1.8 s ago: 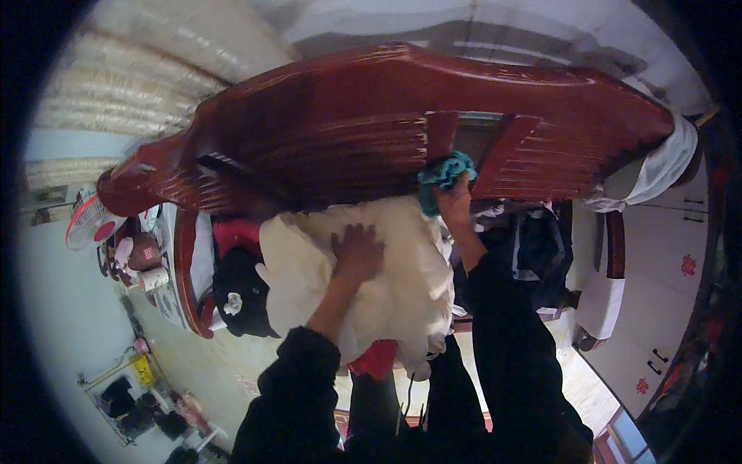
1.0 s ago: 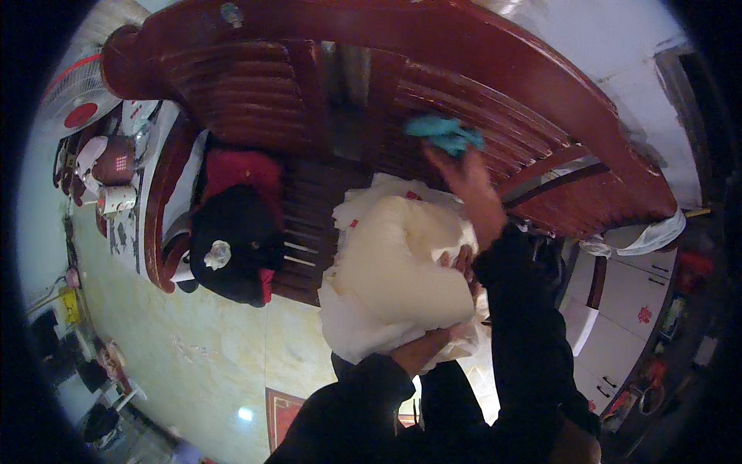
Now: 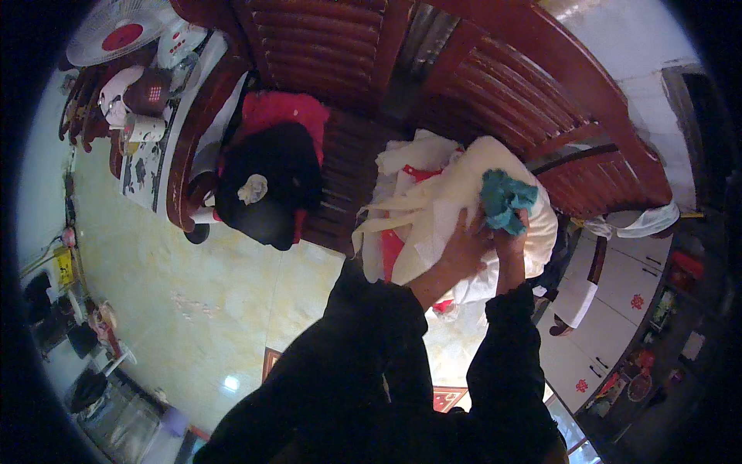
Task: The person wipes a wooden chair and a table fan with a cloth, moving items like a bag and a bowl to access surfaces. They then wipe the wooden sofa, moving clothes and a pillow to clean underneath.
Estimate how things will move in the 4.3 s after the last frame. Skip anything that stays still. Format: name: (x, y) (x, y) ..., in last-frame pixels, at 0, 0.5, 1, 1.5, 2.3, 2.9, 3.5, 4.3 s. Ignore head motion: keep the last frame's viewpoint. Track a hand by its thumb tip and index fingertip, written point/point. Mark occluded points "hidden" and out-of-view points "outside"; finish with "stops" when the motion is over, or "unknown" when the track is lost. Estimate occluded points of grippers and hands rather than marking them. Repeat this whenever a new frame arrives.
teal cleaning cloth: (507, 200) (492, 215) (330, 214) (249, 26) (288, 60) (330, 218) (345, 230) (334, 144)
cream pillow bundle with white fabric: (481, 220) (495, 225) stops
left hand: (485, 262)/(498, 238) (409, 243)/(416, 222) (314, 200)/(321, 197) (256, 23)/(245, 26) (304, 68)/(287, 53) (320, 223)/(321, 212) (275, 185)/(287, 169) (277, 179)/(278, 158)
right hand: (520, 202)/(508, 187) (496, 231)/(501, 203) (392, 245)/(396, 225) (320, 216)/(317, 209) (314, 186)/(314, 182) (343, 213)/(331, 206) (341, 231)/(353, 222) (328, 158)/(328, 139)

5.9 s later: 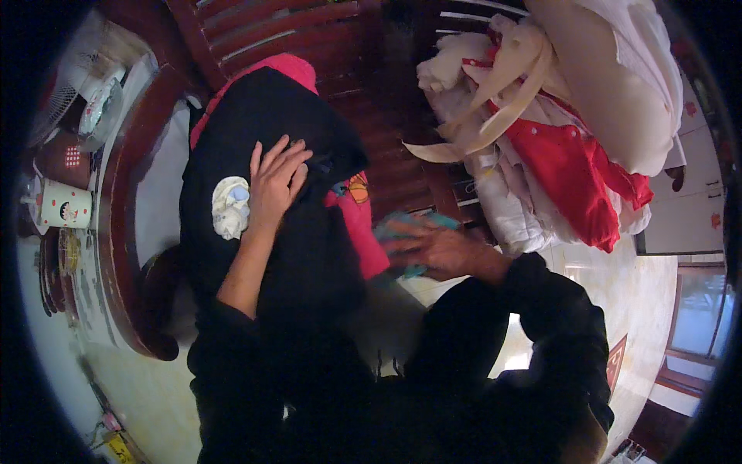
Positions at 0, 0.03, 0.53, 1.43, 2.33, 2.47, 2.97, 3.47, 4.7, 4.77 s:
teal cleaning cloth: (413, 238) (415, 238) (403, 237) (401, 104) (398, 227) (397, 249) (472, 246) (118, 313) hidden hidden
left hand: (301, 166)/(306, 152) (302, 166)/(306, 152) (299, 166)/(303, 151) (366, 173)/(366, 168) (358, 175)/(357, 171) (353, 178)/(353, 174) (366, 203)/(367, 187) (144, 327)/(110, 315) (260, 320)/(259, 313) (263, 321)/(258, 314)
right hand: (416, 265)/(384, 249) (429, 259)/(400, 241) (401, 277)/(378, 250) (408, 114)/(411, 96) (391, 293)/(376, 282) (407, 287)/(376, 285) (486, 258)/(456, 220) (307, 246)/(286, 212) (289, 283)/(268, 275) (301, 279)/(281, 274)

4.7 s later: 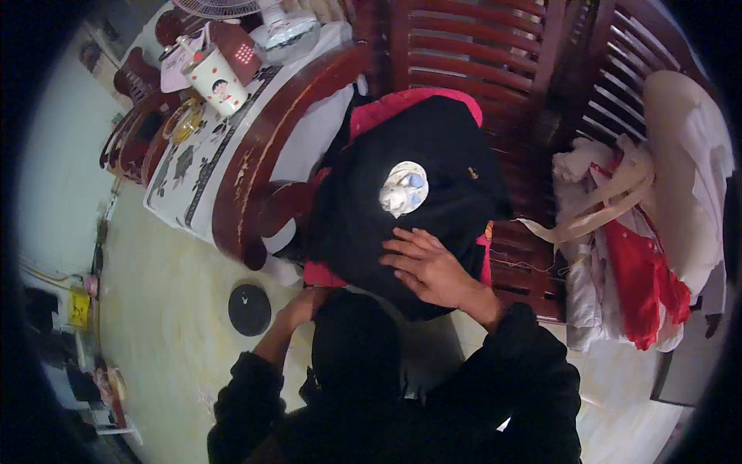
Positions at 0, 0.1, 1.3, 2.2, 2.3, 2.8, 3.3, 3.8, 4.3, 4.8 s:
teal cleaning cloth: hidden hidden (483, 62) (474, 127) (505, 137) (529, 155) (474, 64) (428, 75) (487, 86) (519, 86)
left hand: (325, 295)/(326, 290) (330, 296)/(328, 290) (500, 84)/(493, 55) (478, 148)/(476, 146) (514, 149)/(511, 143) (523, 174)/(524, 169) (460, 57)/(450, 53) (455, 92)/(438, 84) (473, 84)/(471, 72) (521, 114)/(534, 103)
right hand: (400, 269)/(388, 253) (413, 271)/(400, 258) (485, 204)/(495, 187) (486, 207)/(496, 190) (484, 208)/(494, 191) (482, 211)/(490, 194) (490, 211)/(497, 191) stops

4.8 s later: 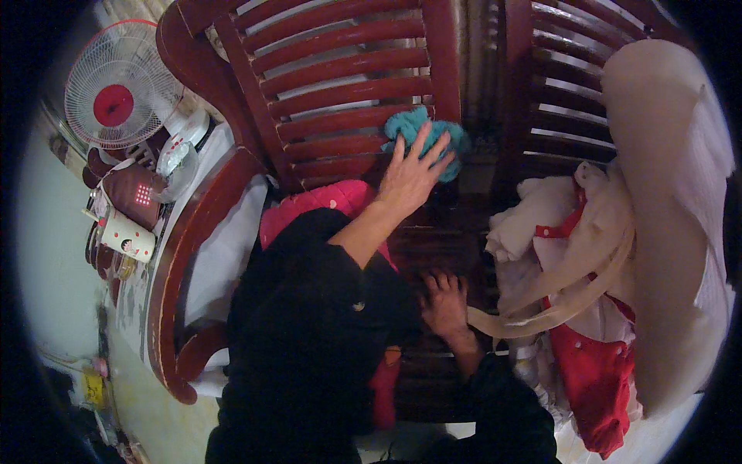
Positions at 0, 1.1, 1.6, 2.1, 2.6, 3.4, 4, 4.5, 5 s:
teal cleaning cloth: (424, 138) (468, 342) (630, 409) (478, 73) outside (523, 71) (528, 110) (606, 134) (551, 147)
cream pillow bundle with white fabric: (670, 215) (670, 215) (670, 215) (670, 215) (670, 215) (666, 227) (660, 232) (656, 248) (650, 250)
left hand: (434, 174)/(449, 154) (399, 291)/(410, 268) unknown
right hand: (422, 296)/(426, 272) (547, 363)/(528, 357) (648, 370)/(610, 360) (678, 104)/(595, 77) (651, 164)/(643, 150) (664, 201)/(658, 176) (678, 208)/(665, 189) (697, 248)/(681, 227) (694, 252)/(683, 227)

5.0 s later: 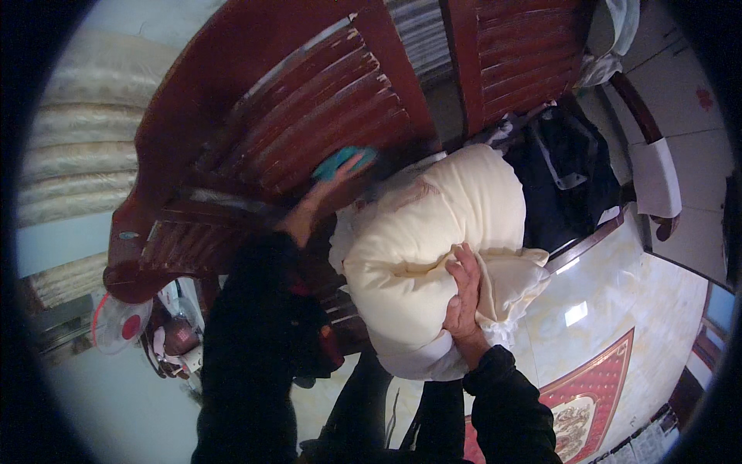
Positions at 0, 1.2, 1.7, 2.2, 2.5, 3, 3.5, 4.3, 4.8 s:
teal cleaning cloth: (345, 162) (273, 305) (399, 390) (611, 71) hidden outside (486, 28) (508, 47) (514, 66)
cream pillow bundle with white fabric: (437, 258) (431, 273) (456, 265) stops
left hand: (359, 187)/(376, 172) (224, 304)/(240, 282) (361, 414)/(388, 367) outside outside/(285, 15) outside/(281, 20) outside/(291, 9) (249, 11)/(235, 22) (506, 112)/(494, 95)
right hand: (452, 294)/(449, 262) (408, 281)/(411, 245) (407, 370)/(400, 319) (642, 42)/(602, 32) unknown

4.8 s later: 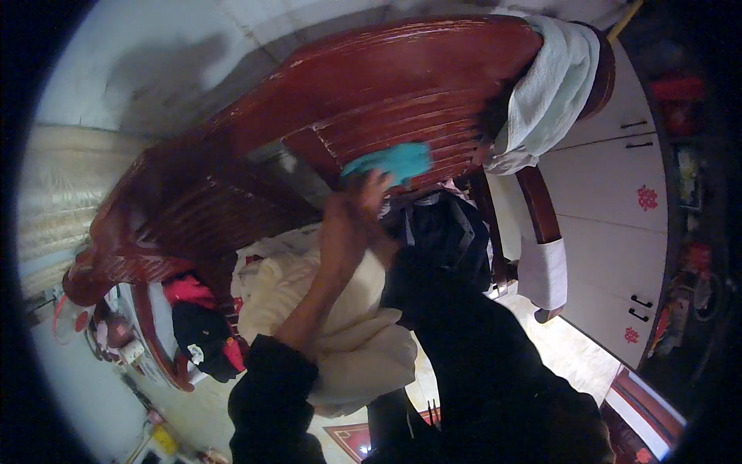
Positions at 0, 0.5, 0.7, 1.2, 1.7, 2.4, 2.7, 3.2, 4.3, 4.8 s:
teal cleaning cloth: (391, 164) (470, 156) (377, 185) (473, 174) (362, 189) (514, 184) (625, 75) (522, 68) (529, 170) (524, 194)
pale green towel: (548, 90) (548, 90) (548, 90) (548, 90) (548, 90) (521, 79) (475, 79) (438, 94) (399, 83) (364, 81)
left hand: (358, 217)/(353, 199) (362, 215)/(358, 199) (350, 220)/(348, 206) (354, 215)/(352, 207) (341, 227)/(339, 219) (533, 56)/(531, 25) (467, 21)/(475, 1) (436, 39)/(433, 19) (462, 24)/outside (507, 166)/(505, 144)
right hand: (365, 168)/(391, 152) (457, 156)/(470, 147) (359, 188)/(369, 181) (448, 185)/(456, 175) (366, 196)/(374, 179) (526, 167)/(515, 163) (601, 102)/(612, 88) (522, 112)/(529, 88) (519, 197)/(521, 178) (518, 222)/(519, 201)

